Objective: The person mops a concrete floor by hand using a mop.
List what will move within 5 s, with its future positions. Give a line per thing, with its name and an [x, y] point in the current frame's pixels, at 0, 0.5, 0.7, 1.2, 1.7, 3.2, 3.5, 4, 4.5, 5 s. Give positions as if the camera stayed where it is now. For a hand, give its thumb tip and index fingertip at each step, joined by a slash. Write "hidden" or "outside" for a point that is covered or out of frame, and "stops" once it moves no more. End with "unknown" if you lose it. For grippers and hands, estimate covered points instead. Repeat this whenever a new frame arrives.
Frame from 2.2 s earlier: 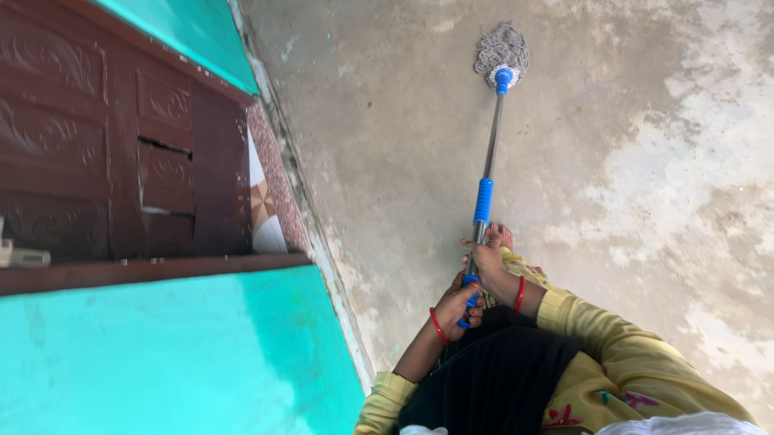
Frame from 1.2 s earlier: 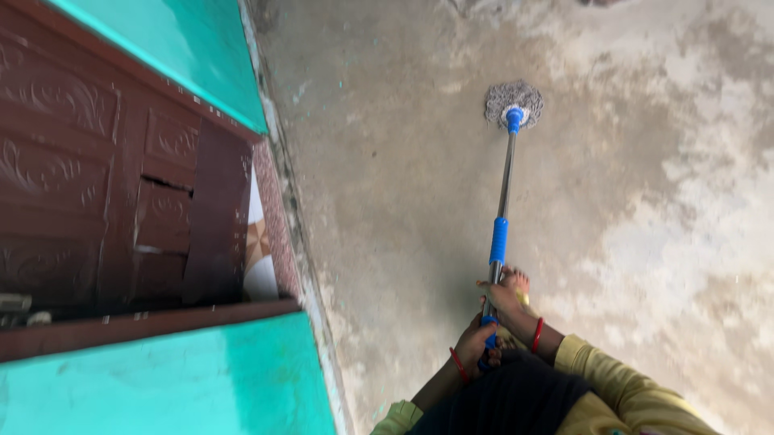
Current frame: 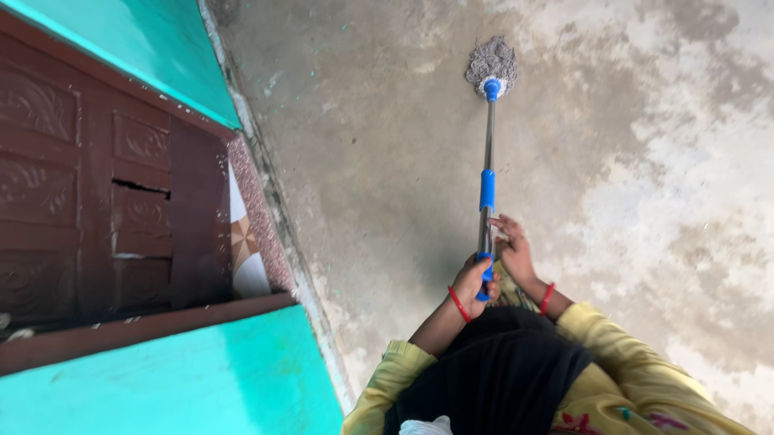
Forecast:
string mop with steel and blue handle: [489, 163] [505, 183] [500, 173] [501, 108] [513, 80] [510, 60] [543, 56] [545, 37] [517, 12] [516, 9]
left hand: [489, 259]/[489, 256] [486, 254]/[504, 266] [508, 236]/[518, 244] [509, 177]/[510, 177] [527, 155]/[526, 161] [558, 116]/[558, 122] [586, 115]/[581, 105] [619, 126]/[616, 119] [592, 97]/[586, 97] [590, 89]/[584, 89]
right hand: [491, 241]/[491, 220] [507, 302]/[508, 288] [501, 306]/[499, 291] [500, 226]/[501, 214] [545, 184]/[542, 166] [548, 158]/[562, 153] [623, 148]/[630, 151] [634, 112]/[637, 122] [600, 75]/[607, 77] [604, 70]/[612, 69]

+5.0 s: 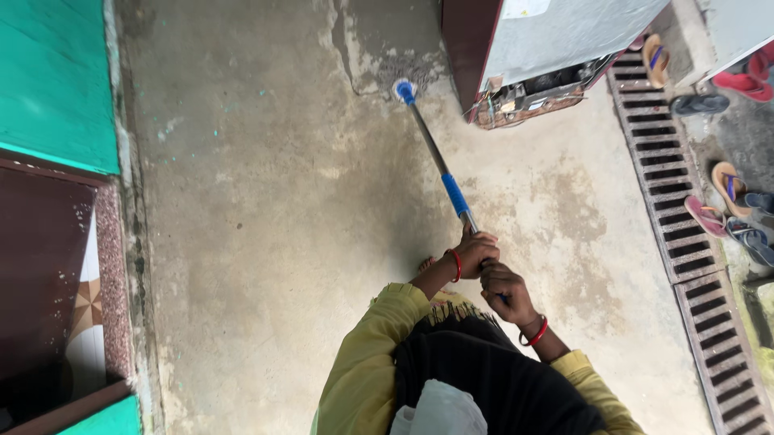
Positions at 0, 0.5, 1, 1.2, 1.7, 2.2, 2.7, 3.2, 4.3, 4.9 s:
string mop with steel and blue handle: [443, 169] [479, 235] [479, 222] [464, 195] [429, 159] [450, 216] [487, 289] [461, 253] [471, 259] [523, 325]
left hand: [491, 265]/[484, 264] [528, 334]/[524, 332] [528, 332]/[529, 330] [512, 307]/[512, 304] [474, 259]/[475, 254] [497, 306]/[495, 304] [538, 387]/[537, 383] [503, 361]/[504, 361] [530, 358]/[533, 357] outside
right hand: [485, 292]/[491, 295] [536, 389]/[541, 390] [525, 387]/[551, 393] [500, 346]/[524, 355] [449, 288]/[471, 294] [472, 351]/[500, 361] outside [483, 421]/[508, 431] [508, 412]/[539, 430] outside

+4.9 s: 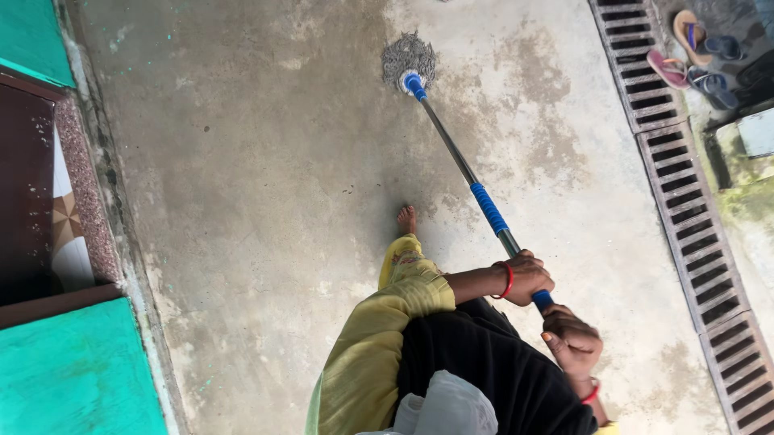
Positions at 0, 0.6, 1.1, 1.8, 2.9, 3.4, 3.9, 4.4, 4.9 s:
string mop with steel and blue handle: [472, 178] [433, 88] [419, 95] [498, 270] [437, 188] [456, 274] [480, 352] [472, 322] [428, 252]
left hand: [531, 293]/[538, 293] [464, 197]/[467, 201] [451, 203]/[454, 201] [546, 357]/[550, 350] [466, 292]/[468, 289] [479, 359]/[485, 354] [507, 434]/[513, 429] [500, 415]/[503, 413] [457, 349]/[461, 351]
right hand: [538, 331]/[552, 343] [474, 195]/[476, 212] [450, 214]/[469, 230] [568, 419]/[584, 424] [456, 328]/[479, 339] [481, 417]/[504, 426] outside outside [446, 394]/[464, 406]

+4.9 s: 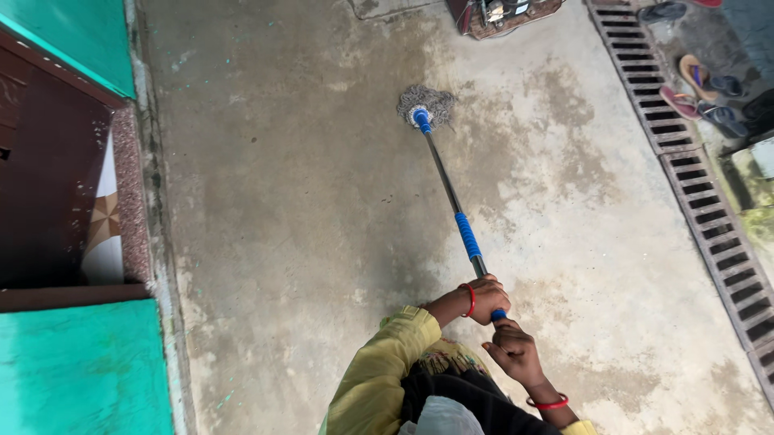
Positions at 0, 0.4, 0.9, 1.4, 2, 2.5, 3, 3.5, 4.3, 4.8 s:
string mop with steel and blue handle: [457, 208] [462, 214] [500, 299] [494, 319] [437, 222] [441, 229] [484, 339] [478, 352] [441, 245] [476, 339]
left hand: [487, 315]/[492, 316] [493, 317]/[498, 315] [533, 403]/[536, 400] [532, 432]/[537, 429] [469, 331]/[473, 330] [474, 340]/[476, 337] outside outside [464, 352]/[469, 354] outside
right hand: [484, 343]/[504, 354] [484, 345]/[508, 357] outside outside [450, 359]/[470, 369] [458, 368]/[476, 382] outside outside [454, 382]/[474, 396] outside

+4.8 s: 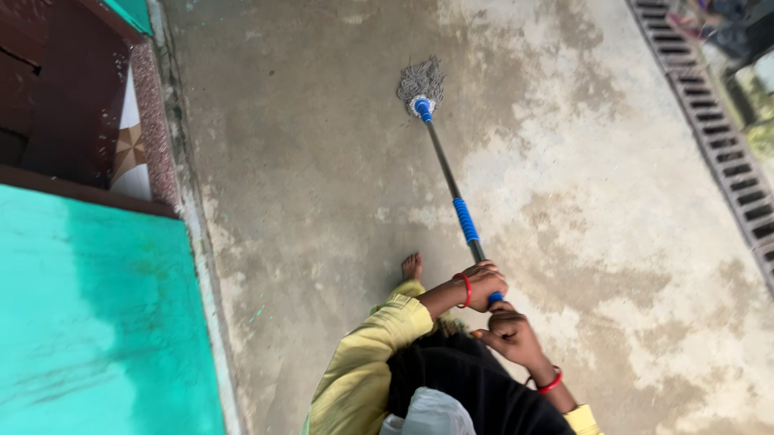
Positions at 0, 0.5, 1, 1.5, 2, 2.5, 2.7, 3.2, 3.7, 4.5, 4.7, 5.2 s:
string mop with steel and blue handle: [456, 193] [474, 218] [434, 149] [424, 128] [465, 209] [463, 228] [449, 196] [419, 138] [447, 186] [490, 230] [470, 199] [424, 134]
left hand: [489, 304]/[492, 299] [515, 336]/[521, 337] [455, 256]/[457, 258] [449, 221]/[461, 216] [498, 312]/[497, 304] [480, 336]/[479, 328] [461, 304]/[461, 298] [420, 243]/[424, 232] [474, 289]/[471, 281] [558, 318]/[540, 318] [541, 292]/[529, 292] [468, 213]/[475, 196]
right hand: [478, 328]/[507, 335] [516, 375]/[535, 380] [446, 269]/[462, 278] [434, 233]/[448, 247] [485, 350]/[512, 356] [492, 394]/[515, 388] [471, 348]/[491, 348] [410, 259]/[427, 261] [466, 321]/[483, 323] [565, 383]/[572, 381] [546, 347]/[552, 347] [484, 224]/[485, 230]

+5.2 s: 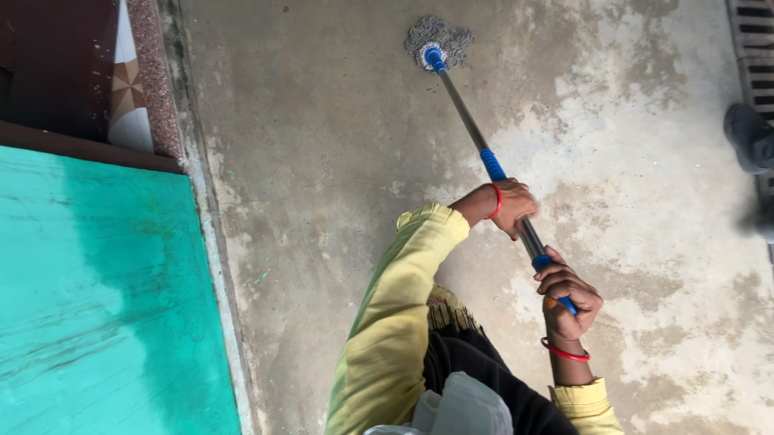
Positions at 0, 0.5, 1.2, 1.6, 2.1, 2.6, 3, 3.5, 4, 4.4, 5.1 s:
string mop with steel and blue handle: [483, 146] [491, 219] [505, 356] [485, 331] [438, 299] [433, 374] [425, 373] [416, 272] [381, 232] [394, 283] [345, 222]
left hand: [517, 238]/[529, 219] [526, 290]/[523, 282] [572, 409]/[559, 400] [538, 401]/[531, 389] [467, 349]/[463, 343] [470, 415]/[456, 407] [460, 424]/[450, 418] [461, 340]/[457, 334] [432, 300]/[430, 291] [473, 317]/[463, 313] [414, 271]/[409, 269]
right hand: [551, 296]/[549, 297] [563, 407]/[562, 401] outside outside outside outside outside outside [433, 412]/[437, 387] outside [445, 383]/[442, 360]

